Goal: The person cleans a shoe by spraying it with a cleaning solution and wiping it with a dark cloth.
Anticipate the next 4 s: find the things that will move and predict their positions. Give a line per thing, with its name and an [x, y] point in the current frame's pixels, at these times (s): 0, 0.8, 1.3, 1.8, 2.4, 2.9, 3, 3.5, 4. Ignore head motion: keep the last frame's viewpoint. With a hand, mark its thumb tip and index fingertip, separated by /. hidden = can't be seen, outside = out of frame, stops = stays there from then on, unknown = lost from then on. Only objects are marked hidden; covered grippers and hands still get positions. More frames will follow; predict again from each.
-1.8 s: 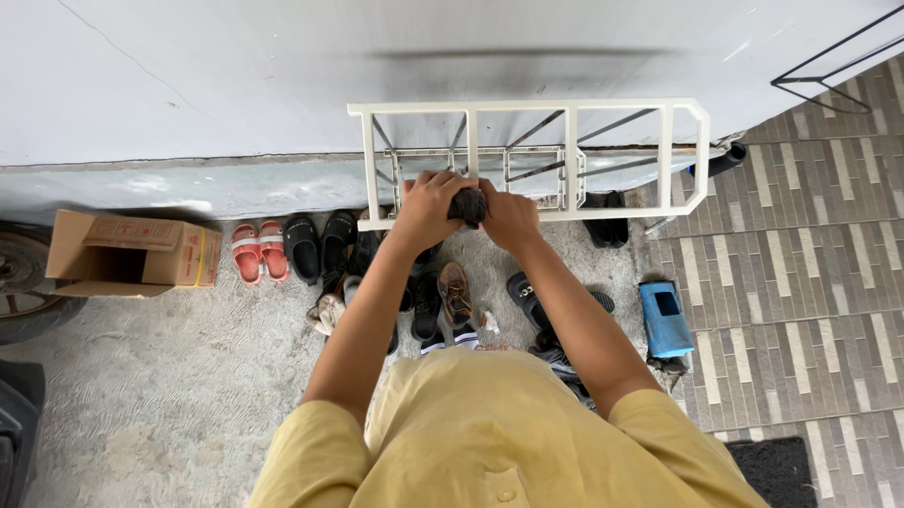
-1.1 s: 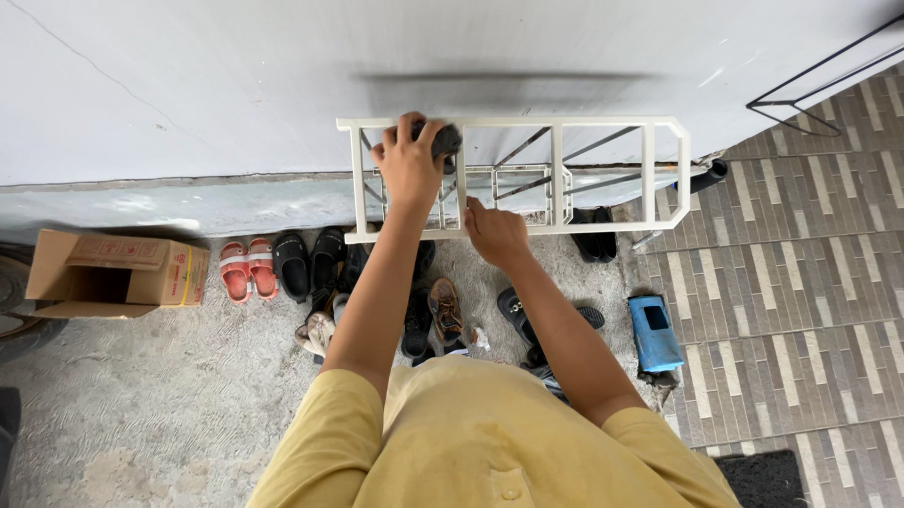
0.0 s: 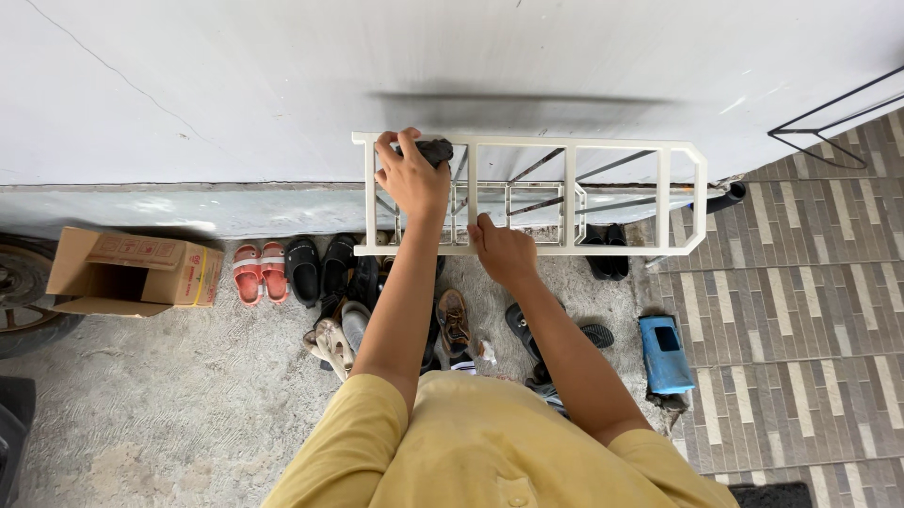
white shoe rack: [525, 198] [534, 200] [532, 198] [534, 193] [538, 187] [529, 188] [528, 188] [503, 167] [498, 165]
dark cloth: [429, 152] [412, 155] [378, 149] [378, 199] [387, 217] [342, 249] [388, 255] [382, 227] [383, 228]
left hand: [435, 164]/[416, 137] [407, 156]/[399, 140] [392, 174]/[371, 142] [388, 231]/[368, 203] [401, 258]/[392, 225] [358, 267]/[325, 269] [393, 262]/[361, 246] [390, 235]/[368, 219] [391, 234]/[370, 217]
right hand: [472, 225]/[484, 233] [475, 227]/[486, 233] [483, 221]/[490, 232] [485, 212]/[495, 223] [489, 204]/[495, 213] [488, 204]/[495, 215] [486, 208]/[496, 220] [444, 219]/[464, 203] [462, 204]/[465, 203]

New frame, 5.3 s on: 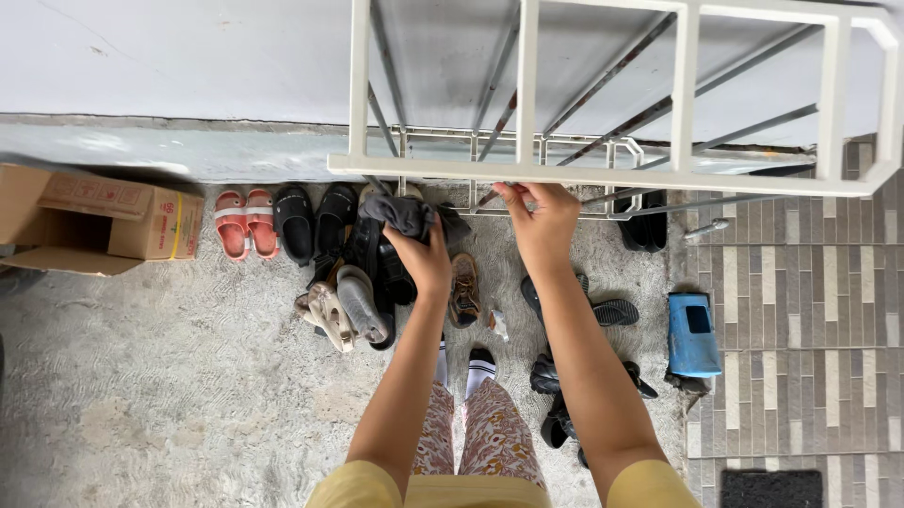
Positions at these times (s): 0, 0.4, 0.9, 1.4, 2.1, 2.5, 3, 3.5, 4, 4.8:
white shoe rack: [579, 120] [581, 123] [563, 131] [540, 139] [525, 131] [531, 133] [536, 132] [545, 120] [563, 110] [568, 110]
dark cloth: [403, 214] [495, 194] [493, 183] [471, 200] [459, 214] [462, 213] [484, 228] [592, 180] [623, 165] [543, 198]
left hand: [433, 218]/[400, 212] [504, 215]/[485, 181] [508, 205]/[482, 180] [481, 215]/[455, 185] [467, 222]/[435, 196] [480, 217]/[451, 204] [504, 231]/[470, 224] [601, 201]/[588, 160] [641, 178]/[621, 140] [556, 206]/[526, 178]
right hand: [496, 183]/[502, 176] [531, 199]/[533, 189] [627, 188]/[627, 177] [627, 186]/[626, 178] [580, 191]/[586, 189] [580, 194]/[585, 186] [576, 199]/[584, 197] [601, 206]/[596, 193] [733, 169]/[725, 169] [725, 168]/[732, 153]

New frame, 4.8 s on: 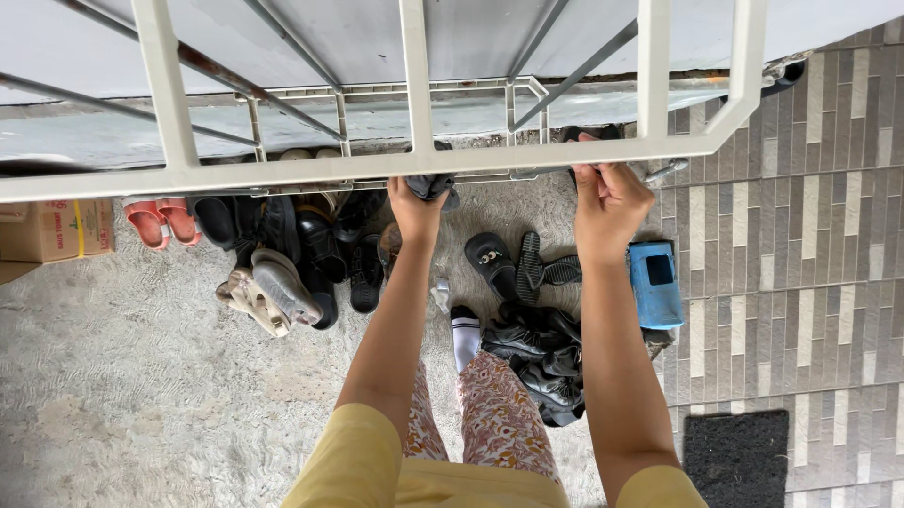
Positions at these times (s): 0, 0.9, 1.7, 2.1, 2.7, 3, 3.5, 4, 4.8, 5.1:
white shoe rack: [388, 99] [389, 95] [385, 78] [356, 56] [356, 56] [351, 45] [373, 86] [494, 177] [572, 232] [577, 206]
dark cloth: [429, 181] [431, 156] [428, 193] [437, 203] [428, 182] [440, 159] [556, 219] [518, 242] [481, 300] [507, 290]
left hand: [446, 188]/[406, 160] [440, 183]/[412, 163] [462, 197]/[386, 190] [497, 219]/[389, 197] [458, 237]/[395, 154] [436, 237]/[399, 143] [430, 163]/[411, 152] [400, 229]/[377, 193] [402, 247]/[400, 257] [417, 248]/[416, 247]
right hand: [581, 156]/[586, 137] [569, 149]/[575, 133] [565, 155]/[576, 150] [573, 204]/[570, 153] [461, 184]/[443, 157] [460, 161]/[466, 142] [583, 200]/[643, 170] [588, 201]/[568, 198] [481, 270]/[495, 267] [521, 257]/[590, 242]

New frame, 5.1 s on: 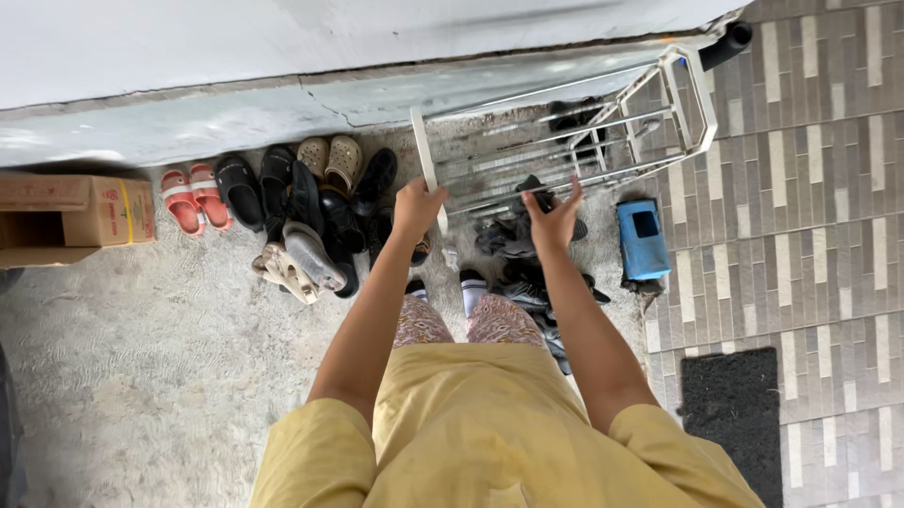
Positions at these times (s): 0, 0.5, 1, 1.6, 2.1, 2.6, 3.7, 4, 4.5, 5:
white shoe rack: [565, 148] [499, 140] [495, 128] [493, 136] [486, 130] stops
dark cloth: [514, 226] [521, 228] [512, 208] [472, 177] [465, 158] [461, 171] [459, 134] [492, 146] [520, 117] [523, 139]
left hand: [443, 190]/[439, 193] [413, 176]/[393, 155] [397, 153]/[387, 138] [387, 148]/[376, 140] [447, 168]/[441, 162] [442, 172]/[437, 179] [449, 157]/[430, 148] [450, 140]/[454, 140] [507, 132]/[499, 122] [434, 212]/[433, 215]
right hand: [524, 195]/[578, 181] [532, 191]/[553, 183] [518, 170]/[536, 162] [474, 138]/[484, 138] [456, 154]/[479, 125] [475, 152]/[477, 141] [495, 114]/[499, 110] [534, 111]/[539, 108] [527, 127]/[552, 96] [458, 206]/[473, 174]

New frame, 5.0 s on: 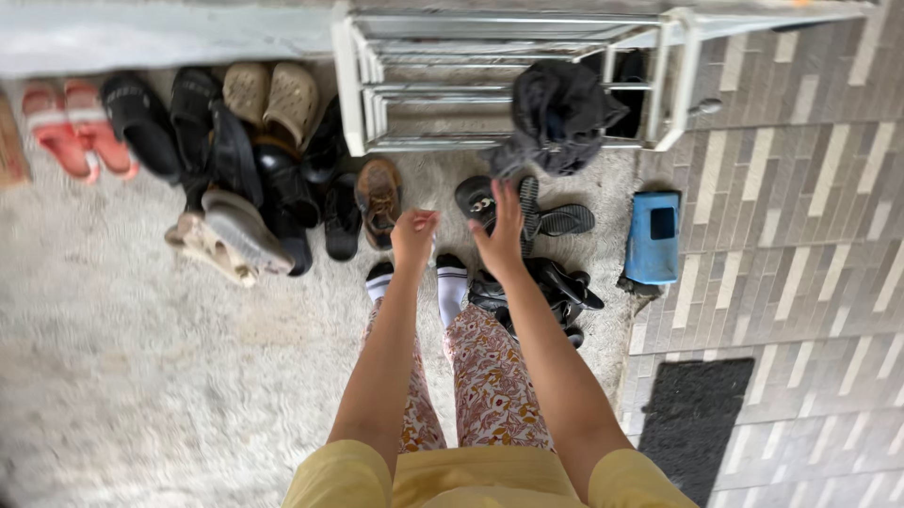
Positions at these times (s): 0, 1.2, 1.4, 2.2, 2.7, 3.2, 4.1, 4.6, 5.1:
brown lace-up shoe: [379, 202] [408, 201] [405, 206] [445, 215] [442, 101] [457, 132] stops
brown lace-up shoe: hidden [417, 252] [420, 257] [437, 291] [450, 192] [463, 192] stops
small clear spray bottle: [431, 252] [431, 252] [431, 252] [431, 252] [431, 252] [431, 252] [438, 251] [424, 335] [489, 410]
left hand: [436, 216]/[433, 216] [408, 242]/[394, 235] [405, 251]/[394, 241] [417, 282]/[403, 251] [436, 187]/[422, 170] [389, 241]/[388, 226] [391, 269]/[390, 259] [421, 364]/[414, 328] [478, 437]/[483, 392]
right hand: [470, 219]/[497, 180] [417, 228]/[426, 218] [417, 230]/[424, 224] [452, 268]/[470, 247] [460, 176]/[477, 150] [454, 245]/[462, 227] [444, 263]/[446, 249] [433, 338]/[444, 332] [472, 448]/[485, 395]

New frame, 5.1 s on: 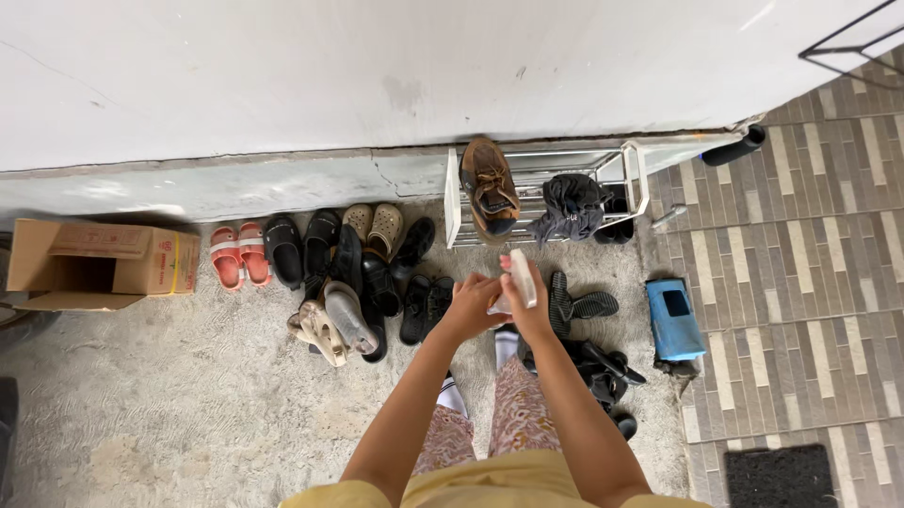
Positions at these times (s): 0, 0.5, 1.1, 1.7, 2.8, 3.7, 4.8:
brown lace-up shoe: [489, 186] [481, 166] [466, 186] [443, 186] [430, 175] [416, 170] [430, 134]
small clear spray bottle: [514, 285] [564, 200] [572, 209] [544, 253] [525, 253] [532, 226] [502, 214]
left hand: [511, 318]/[510, 283] [476, 197]/[462, 199] [452, 216]/[447, 229] [424, 232]/[417, 233] [413, 221]/[394, 221] [398, 218]/[396, 219] [440, 210]/[419, 200]
right hand: [505, 275]/[509, 256] [559, 190]/[550, 192] [550, 188]/[541, 191] [507, 210]/[499, 205] [477, 209]/[489, 217] [502, 171]/[490, 162] [481, 190]/[490, 159]

